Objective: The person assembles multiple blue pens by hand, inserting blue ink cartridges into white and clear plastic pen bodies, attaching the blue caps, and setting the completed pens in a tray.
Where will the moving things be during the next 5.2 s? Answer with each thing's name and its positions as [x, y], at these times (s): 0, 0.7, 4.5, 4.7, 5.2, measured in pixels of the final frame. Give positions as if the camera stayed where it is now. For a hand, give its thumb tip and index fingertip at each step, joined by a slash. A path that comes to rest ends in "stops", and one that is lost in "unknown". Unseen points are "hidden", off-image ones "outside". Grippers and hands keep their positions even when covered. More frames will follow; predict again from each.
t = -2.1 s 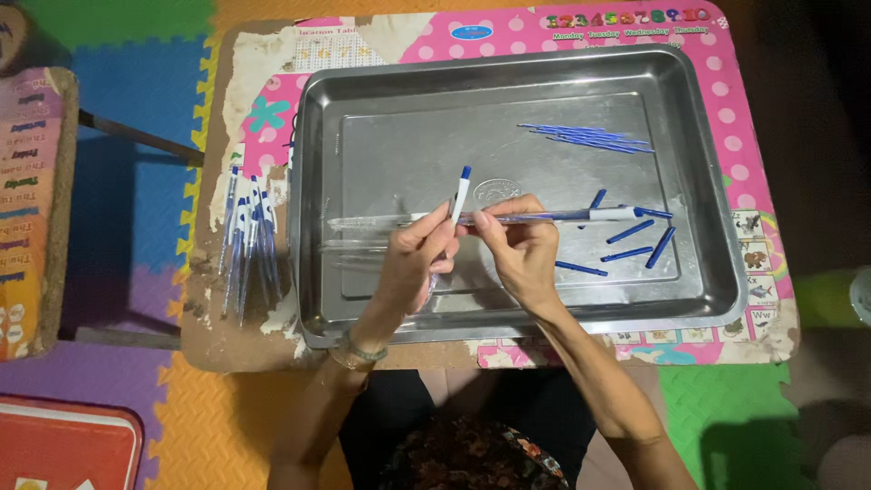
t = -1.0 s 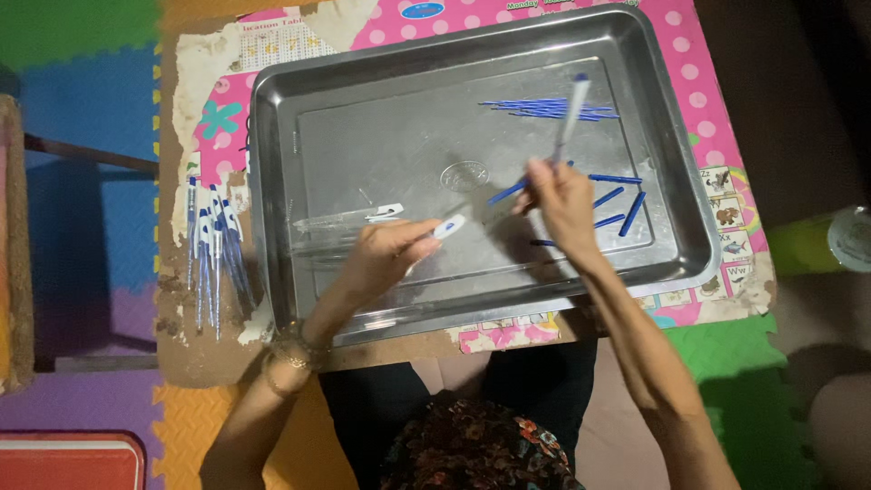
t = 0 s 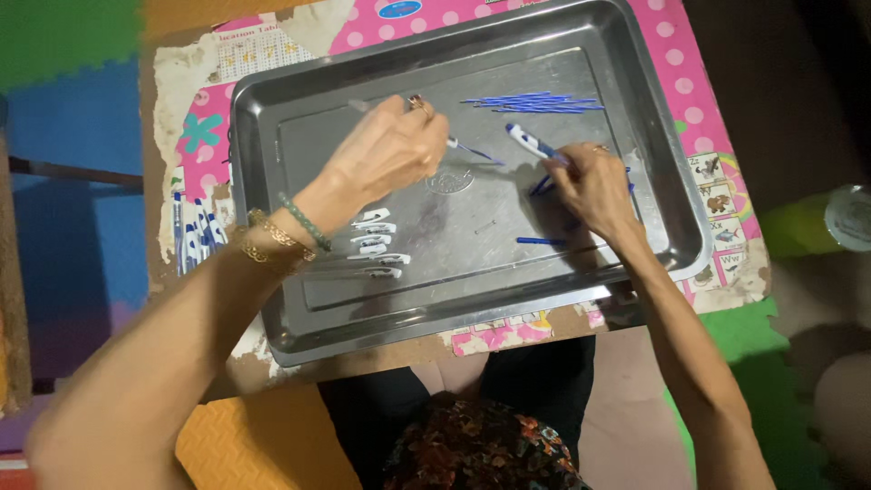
blue and white retractable pen: [555, 158] [515, 150] [518, 217] [521, 215] [539, 206]
clear and white pen body: [406, 125] [364, 184] [341, 204] stops
thin blue ink cartridge: [474, 151] [491, 145] [505, 130] stops
left hand: [415, 134]/[417, 141] [372, 185]/[377, 187] [25, 372]/[27, 391] [196, 280]/[172, 265] [231, 267]/[223, 269]
right hand: [550, 164]/[555, 162] [508, 157]/[509, 145] [512, 215]/[496, 202] [508, 216]/[497, 202] [531, 214]/[533, 208]

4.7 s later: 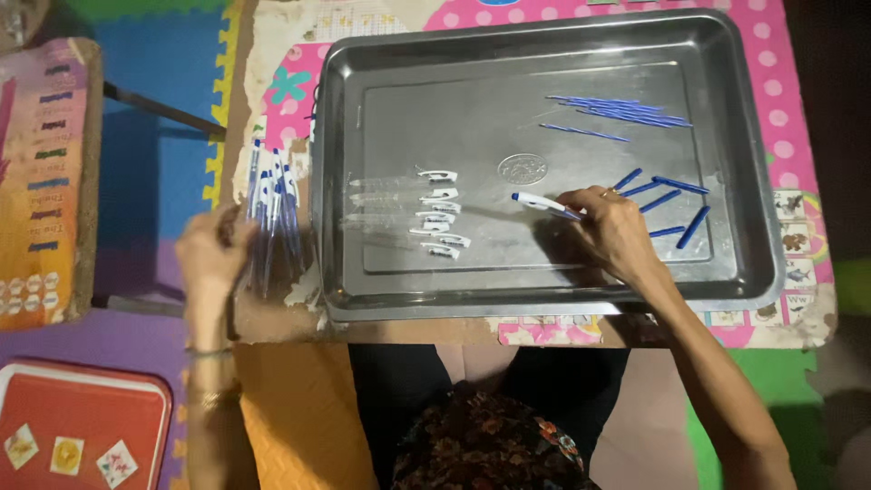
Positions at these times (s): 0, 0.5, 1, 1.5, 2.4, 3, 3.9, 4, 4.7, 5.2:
blue and white retractable pen: [582, 218] [602, 213] [580, 182] [585, 165] [603, 194] [552, 167] [665, 90] [699, 73] [620, 194] [582, 224]
clear and white pen body: hidden hidden [396, 184] [438, 178] [419, 161] [374, 131] [484, 120] [492, 127] [502, 198] [499, 207]
blue pen plunger: hidden hidden [389, 118] [475, 128] [471, 137] [489, 109] [517, 67] [529, 68] [520, 136] [524, 144]
thin blue ink cartridge: [585, 132] [585, 132] [585, 132] [585, 132] [585, 132] [585, 132] [653, 98] [650, 104] [675, 115] [675, 115]
left hand: [258, 226]/[237, 208] [286, 221]/[278, 221] [397, 184]/[396, 159] [443, 184]/[450, 154] [444, 164]/[441, 152] [398, 126]/[395, 123] [500, 117]/[503, 118] [506, 127]/[515, 112] [525, 208]/[527, 176] [517, 216]/[514, 189]
right hand: [569, 217]/[560, 202] [592, 219]/[595, 214] [562, 188]/[565, 198] [545, 175]/[529, 197] [579, 194]/[582, 190] [539, 173]/[547, 168] [651, 89]/[659, 103] [674, 78]/[650, 109] [537, 183]/[554, 182] [521, 197]/[528, 203]

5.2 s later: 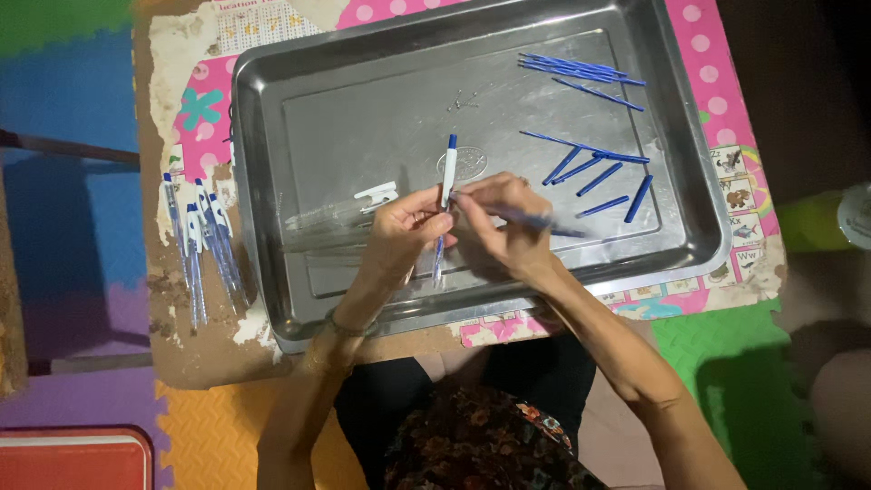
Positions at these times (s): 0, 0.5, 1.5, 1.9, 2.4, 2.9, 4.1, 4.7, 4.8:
blue and white retractable pen: [524, 218] [523, 156] [633, 118] [531, 159] [579, 115] [597, 104] [617, 165] [541, 202] [539, 206]
clear and white pen body: [445, 207] [442, 230] [342, 211] stops
clear and white pen body: hidden hidden hidden hidden hidden hidden [209, 188] [422, 216] [425, 218]
blue pen plunger: [453, 142] [485, 189] hidden hidden hidden hidden hidden hidden hidden
blue pen plunger: hidden hidden hidden hidden hidden hidden [169, 131] [424, 147] [429, 151]
thin blue ink cartridge: hidden hidden [524, 170] [504, 170] [569, 128] [570, 108] [580, 109] stops
left hand: [458, 219]/[452, 188] [448, 235]/[459, 211] [331, 202]/[353, 191] [467, 188]/[464, 169] [490, 189]/[472, 152] [425, 125]/[433, 94] [221, 191]/[209, 166] [424, 235]/[432, 197] [426, 237]/[434, 198]
right hand: [457, 199]/[467, 204] [479, 174]/[474, 187] [620, 123]/[619, 126] [523, 170]/[526, 157] [554, 139]/[570, 112] [584, 107]/[593, 99] [551, 170]/[535, 203] [448, 209]/[464, 200] [447, 210]/[463, 199]

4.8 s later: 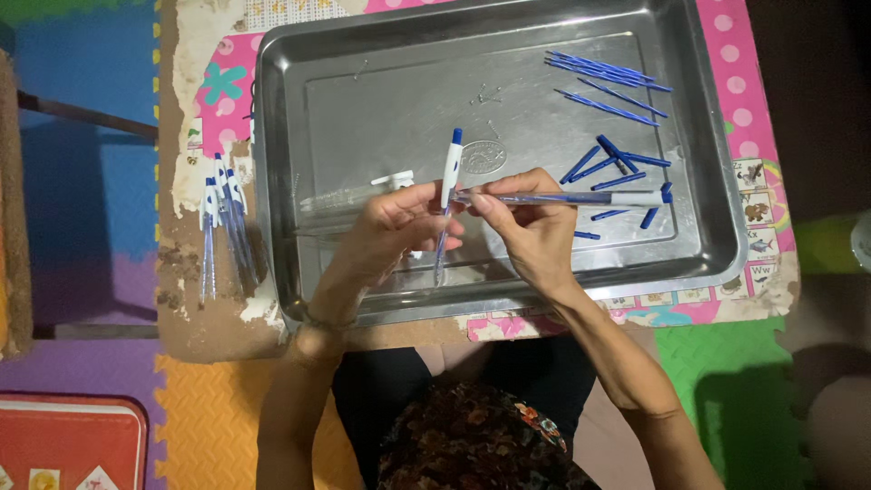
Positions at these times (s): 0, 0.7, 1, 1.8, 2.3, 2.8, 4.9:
blue and white retractable pen: [565, 199] [507, 236] [539, 212] [667, 121] [588, 123] [537, 158] [586, 242]
clear and white pen body: [448, 204] [449, 219] [450, 225] [417, 218] [424, 147] [391, 200] [330, 187]
blue pen plunger: [457, 136] [457, 150] [472, 158] [627, 155] hidden hidden hidden
thin blue ink cartridge: hidden hidden hidden [482, 184] [513, 165] [514, 160] [595, 108]
bunch of blue pen plungers: [616, 177] [616, 177] [616, 177] [616, 177] [616, 177] [616, 177] [615, 205]
left hand: [448, 223]/[457, 185] [452, 235]/[456, 194] [448, 236]/[455, 199] [431, 217]/[436, 210] [450, 152]/[446, 165] [393, 187]/[398, 179] unknown
right hand: [471, 196]/[488, 188] [460, 214]/[472, 220] [492, 191]/[485, 199] [648, 129]/[634, 150] [572, 138]/[560, 135] [524, 167]/[533, 159] [573, 242]/[554, 219]

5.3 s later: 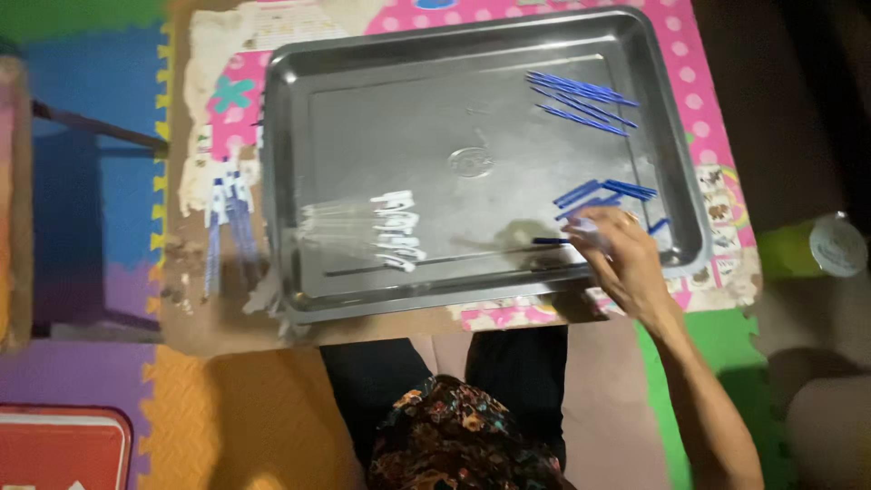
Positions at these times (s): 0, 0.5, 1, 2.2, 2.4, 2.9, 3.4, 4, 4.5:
blue and white retractable pen: [593, 234] hidden hidden [489, 186] [490, 185] [443, 232] [482, 163] [599, 154] [583, 205]
clear and white pen body: hidden hidden hidden [412, 207] [415, 208] [400, 209] [419, 240] [418, 191] [390, 185]
blue pen plunger: hidden hidden hidden [407, 144] [409, 143] [406, 142] [454, 188] [566, 182] [567, 192]
right hand: [575, 248]/[565, 240] [621, 388]/[619, 406] [494, 437]/[477, 463] [416, 182]/[433, 182] [415, 182]/[432, 184] [405, 202]/[408, 206] [456, 175]/[453, 179] [579, 165]/[581, 166] [561, 204]/[572, 204]

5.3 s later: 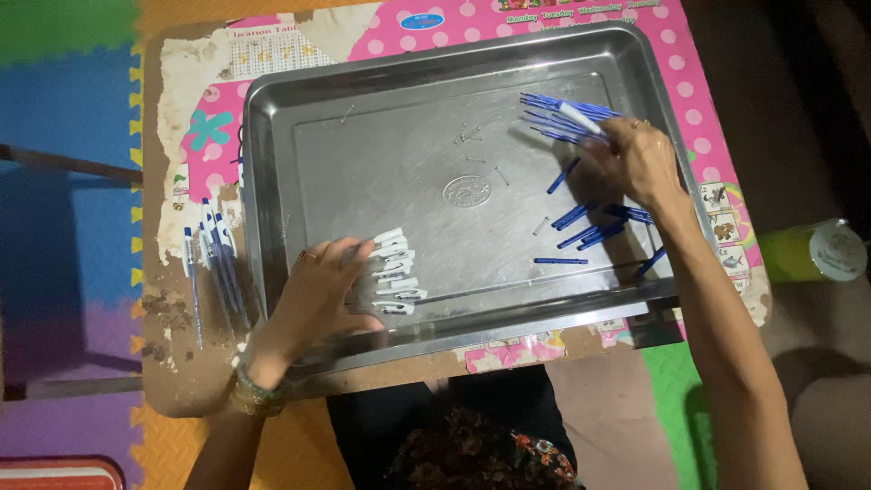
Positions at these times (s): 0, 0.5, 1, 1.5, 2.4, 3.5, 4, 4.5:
blue and white retractable pen: [607, 137] [596, 224] [522, 195] [498, 162] [520, 209] [522, 273] [536, 192] [644, 137]
clear and white pen body: [354, 248] [358, 266] [359, 266] [359, 266] hidden hidden hidden hidden
clear and white pen body: hidden hidden hidden hidden [393, 248] [443, 246] [459, 272] [395, 245]
blue pen plunger: hidden hidden hidden hidden [384, 180] [452, 181] [495, 215] [587, 188]
bunch of empty pen barrels: [365, 279] [371, 298] stops
bunch of blue pen plungers: [599, 229] [588, 244] [620, 254] stops
left hand: [384, 333]/[377, 244] [386, 336]/[385, 269] [243, 280]/[221, 269] [230, 264]/[219, 266] [398, 260]/[394, 220] [452, 256]/[448, 218] [470, 278]/[478, 242] [407, 249]/[415, 232]
right hand: [589, 148]/[594, 133] [581, 227]/[580, 220] [509, 205]/[509, 196] [478, 169]/[487, 199] [447, 235]/[459, 219] [466, 243]/[474, 248] [497, 208]/[485, 209] [612, 159]/[604, 164]

